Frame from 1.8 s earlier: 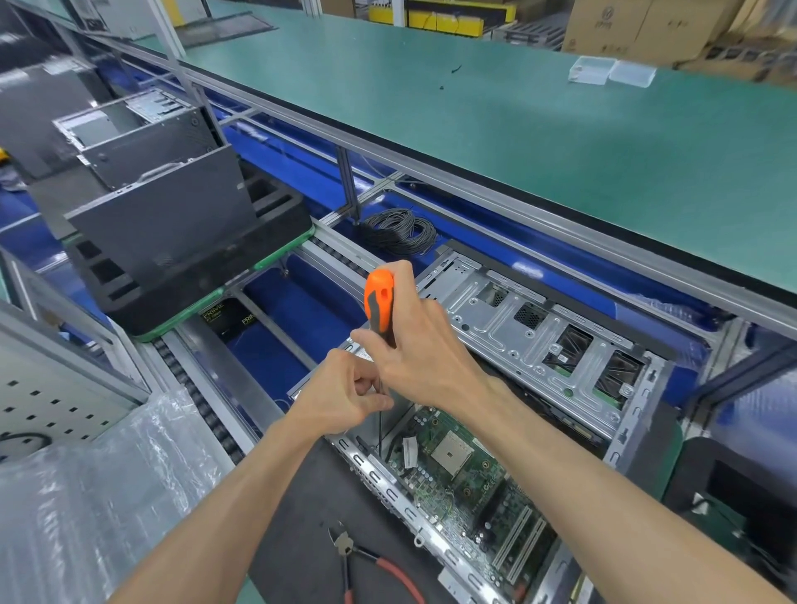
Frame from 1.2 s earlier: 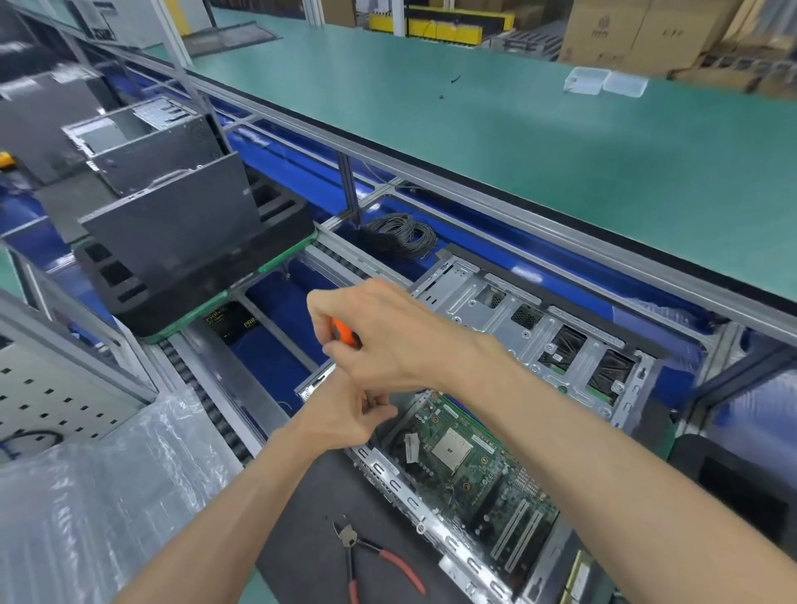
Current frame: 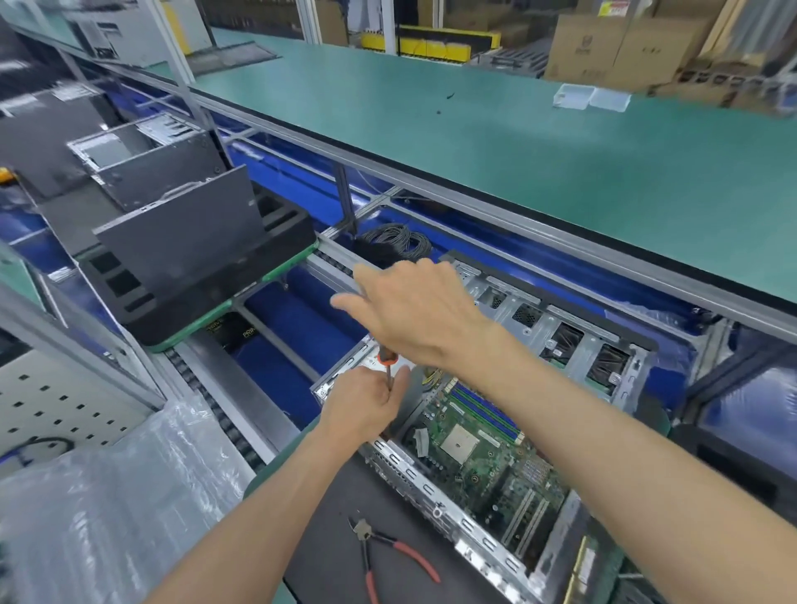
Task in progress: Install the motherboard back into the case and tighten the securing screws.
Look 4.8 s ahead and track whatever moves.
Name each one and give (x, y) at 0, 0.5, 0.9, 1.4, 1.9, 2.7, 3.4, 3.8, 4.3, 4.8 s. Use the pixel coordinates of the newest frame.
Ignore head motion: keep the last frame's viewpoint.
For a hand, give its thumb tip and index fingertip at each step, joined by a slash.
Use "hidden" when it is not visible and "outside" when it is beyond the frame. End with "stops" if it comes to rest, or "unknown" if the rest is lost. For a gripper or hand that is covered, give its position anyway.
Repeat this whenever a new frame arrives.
orange-handled screwdriver: (387, 356) (388, 332) (390, 334) (388, 359) (386, 342) (389, 365) (389, 337) (394, 337) (389, 335) (395, 346)
left hand: (405, 365)/(370, 403) (412, 370)/(378, 405) (415, 374)/(378, 407) (416, 377)/(378, 409) (416, 379)/(374, 408) (422, 385)/(371, 410) (425, 394)/(380, 410) (426, 394)/(374, 410) (428, 394)/(375, 409) (431, 392)/(392, 392)
right hand: (343, 290)/(385, 300) (367, 344)/(373, 322) (364, 342)/(381, 323) (354, 329)/(384, 311) (376, 334)/(370, 333) (366, 329)/(376, 327) (362, 339)/(390, 318) (367, 336)/(395, 314) (365, 330)/(378, 313) (380, 351)/(403, 356)

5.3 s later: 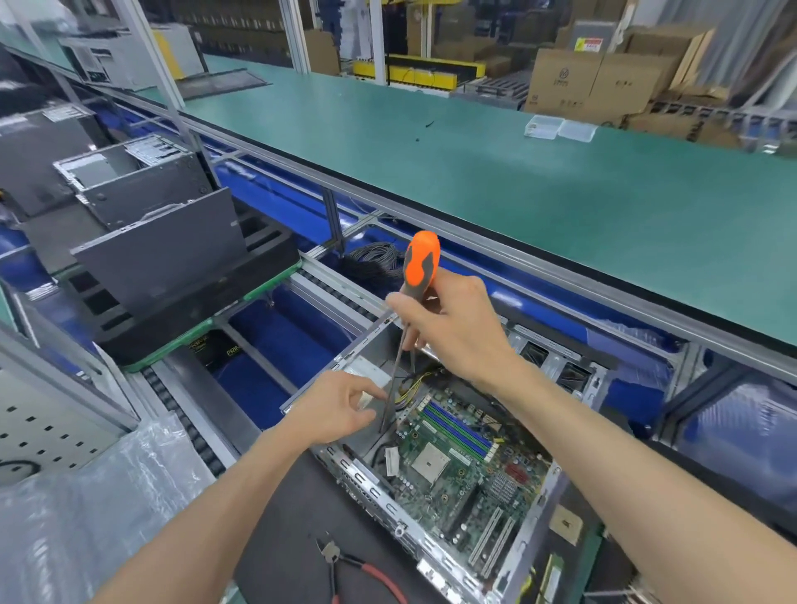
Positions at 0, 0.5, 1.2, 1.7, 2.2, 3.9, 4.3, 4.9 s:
orange-handled screwdriver: (412, 299) (483, 273) (472, 317) (478, 363) (465, 399) (457, 430) (468, 447) (470, 479)
left hand: (372, 409)/(386, 396) (434, 418)/(406, 421) (454, 417)/(458, 408) (462, 471)/(459, 473) (458, 517)/(458, 507) unknown
right hand: (392, 290)/(410, 309) (468, 263)/(480, 285) (452, 305)/(476, 326) (459, 324)/(464, 289) (440, 368)/(452, 347) (427, 409)/(448, 391) (426, 412)/(464, 405) (474, 459)/(449, 448)

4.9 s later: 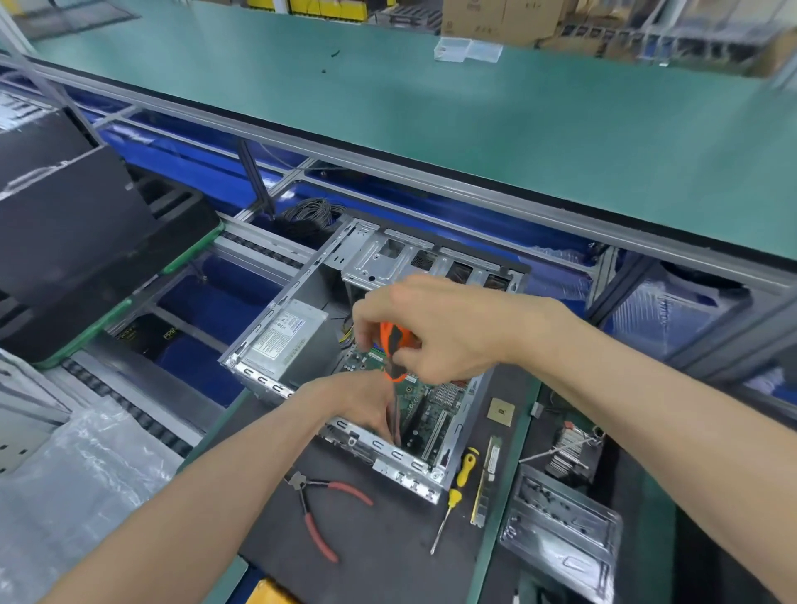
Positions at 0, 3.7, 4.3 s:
orange-handled screwdriver: (395, 370) (421, 358) (462, 342)
left hand: (399, 446)/(401, 439) (392, 434)/(386, 428) (398, 429)/(390, 424)
right hand: (396, 353)/(373, 348) (402, 322)/(437, 317) (479, 324)/(471, 294)

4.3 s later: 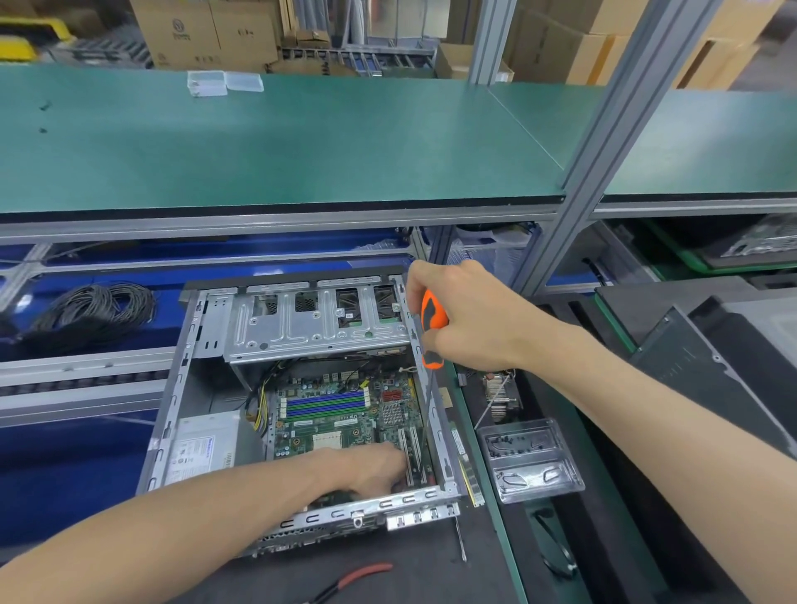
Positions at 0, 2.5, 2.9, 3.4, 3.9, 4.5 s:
orange-handled screwdriver: (433, 356) (429, 350) (420, 352) (413, 348) (408, 351) (406, 354)
left hand: (388, 473)/(386, 474) (386, 484)/(385, 486) (380, 406)/(366, 407) (417, 466)/(415, 463) stops
right hand: (438, 333)/(419, 310) (427, 325)/(415, 306) (417, 326)/(407, 308) (409, 323)/(400, 306) (405, 329)/(397, 310) (397, 331)/(394, 316)

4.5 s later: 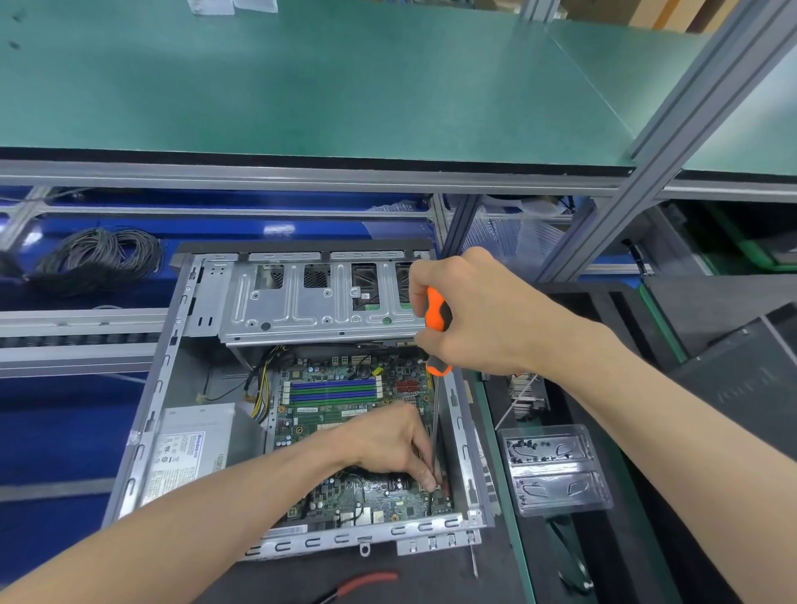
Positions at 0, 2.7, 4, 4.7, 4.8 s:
orange-handled screwdriver: (438, 365) (490, 387) (505, 389) (480, 470) (477, 467)
left hand: (439, 482)/(436, 470) (423, 484)/(413, 481) (443, 342)/(450, 333) (478, 326)/(521, 343) (489, 324)/(538, 339)
right hand: (429, 334)/(426, 316) (485, 351)/(500, 318) (514, 463)/(522, 505) (494, 539)/(501, 564) (495, 541)/(497, 545)

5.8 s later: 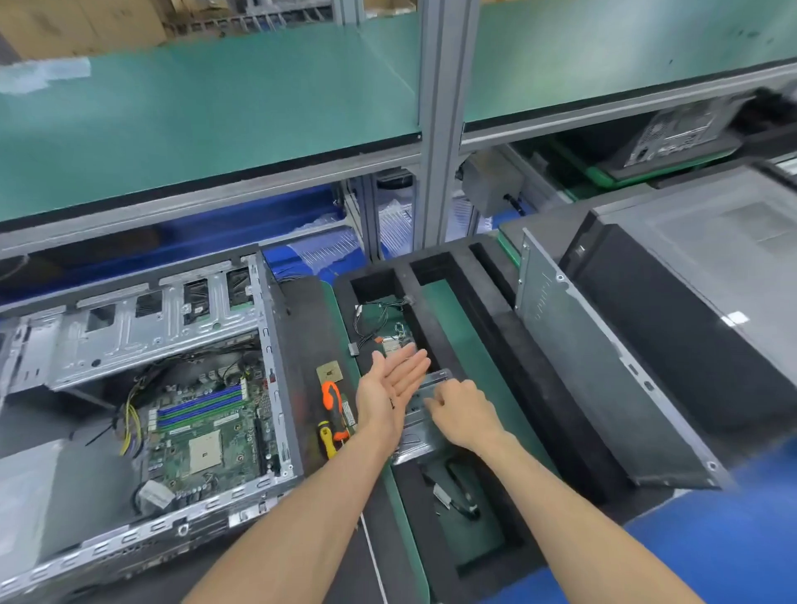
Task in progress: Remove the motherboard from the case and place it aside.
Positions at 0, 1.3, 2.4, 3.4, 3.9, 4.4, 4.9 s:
green motherboard: (222, 443) (222, 443) (222, 443) (213, 431) (215, 428) stops
left hand: (377, 352)/(415, 351) (155, 372)/(179, 374) (176, 487)/(168, 490) (223, 415)/(203, 392) (240, 408)/(219, 382) (234, 395)/(234, 391) (236, 394)/(226, 386)
right hand: (429, 396)/(445, 413) (225, 372)/(244, 380) (238, 462)/(230, 468) (223, 487)/(213, 495) (211, 497)/(205, 502) (221, 492)/(208, 492) (222, 479)/(209, 474)

